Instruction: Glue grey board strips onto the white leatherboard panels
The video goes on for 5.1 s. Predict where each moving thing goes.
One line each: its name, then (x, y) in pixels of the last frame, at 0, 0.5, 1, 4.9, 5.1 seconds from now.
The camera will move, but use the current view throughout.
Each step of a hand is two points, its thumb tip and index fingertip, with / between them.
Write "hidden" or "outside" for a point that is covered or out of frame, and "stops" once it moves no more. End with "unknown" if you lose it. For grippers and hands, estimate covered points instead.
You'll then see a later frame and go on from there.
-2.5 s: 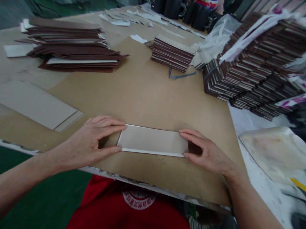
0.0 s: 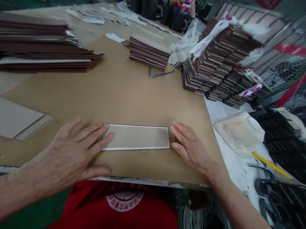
panel with grey board strip: (134, 137) (129, 168) (143, 91) (154, 37) (154, 37)
bunch of white leatherboard panels: (32, 22) (32, 22) (32, 22) (3, 6) outside
right hand: (170, 146)/(167, 130) (165, 177)/(160, 169) (181, 100)/(168, 96) unknown

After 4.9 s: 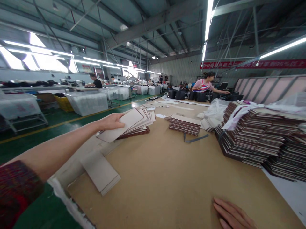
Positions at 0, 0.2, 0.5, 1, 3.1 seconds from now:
bunch of white leatherboard panels: (128, 123) (140, 121) (185, 177) (190, 204) (169, 182)
left hand: (126, 125)/(129, 120) (133, 124)/(134, 119) (173, 176)/(171, 160) (183, 191)/(183, 184) (164, 175)/(167, 168)

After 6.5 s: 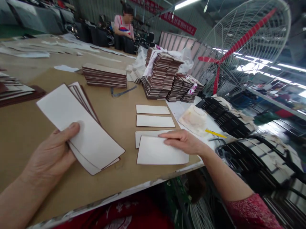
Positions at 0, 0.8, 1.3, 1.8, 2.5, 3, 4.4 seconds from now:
bunch of white leatherboard panels: (80, 129) (78, 136) (75, 143) (59, 144) (40, 147) (40, 145) outside
white leatherboard panel: (162, 151) (152, 159) stops
white leatherboard panel: hidden hidden hidden (110, 120) (110, 105) (104, 106) (104, 106)
white leatherboard panel: hidden hidden hidden hidden hidden (80, 116) (101, 110)
right hand: (166, 140)/(159, 135) (150, 157)/(141, 150) (82, 123)/(88, 135) (87, 105)/(87, 106) (80, 110)/(83, 108) (64, 112)/(71, 120) (83, 98)/(79, 97)

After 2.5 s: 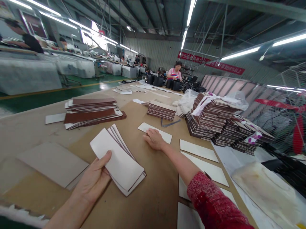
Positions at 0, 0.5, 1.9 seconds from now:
bunch of white leatherboard panels: (118, 159) (120, 159) (96, 169)
white leatherboard panel: hidden (137, 138) (151, 137)
left hand: (113, 155)/(115, 147) (112, 154)/(113, 146) (94, 156)/(92, 149)
right hand: (143, 136)/(144, 134) (140, 139)/(140, 145) (152, 131)/(148, 128)

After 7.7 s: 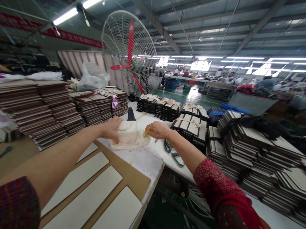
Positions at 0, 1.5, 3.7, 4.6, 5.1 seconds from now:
white plastic glue container: (128, 135) (129, 136) hidden (124, 115) (120, 111)
yellow-handled glue brush: (149, 129) (149, 129) (148, 126) (153, 119) (152, 117)
right hand: (145, 132)/(146, 133) (145, 130)/(148, 133) (144, 127)/(146, 129) (148, 122)/(145, 123) (147, 118)/(142, 118)

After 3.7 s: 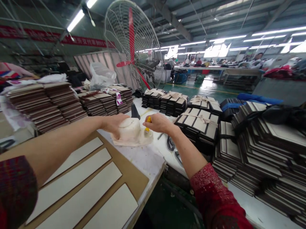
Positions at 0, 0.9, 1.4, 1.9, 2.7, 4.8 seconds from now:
white plastic glue container: hidden (117, 112) (113, 108) (106, 106) (108, 112) hidden
yellow-handled glue brush: (149, 122) (149, 114) (148, 113) (138, 116) (136, 124) (149, 138)
right hand: (144, 124)/(147, 125) (141, 119)/(139, 120) (140, 115)/(135, 114) (132, 120)/(127, 116) (131, 126)/(130, 126) (143, 140)/(144, 142)

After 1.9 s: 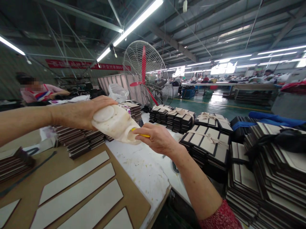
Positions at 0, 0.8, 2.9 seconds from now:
yellow-handled glue brush: (143, 134) (141, 142) (153, 156)
left hand: (105, 127)/(118, 104) (108, 126)/(122, 111) unknown
right hand: (138, 138)/(133, 133) (136, 144)/(135, 143) (147, 159)/(147, 160)

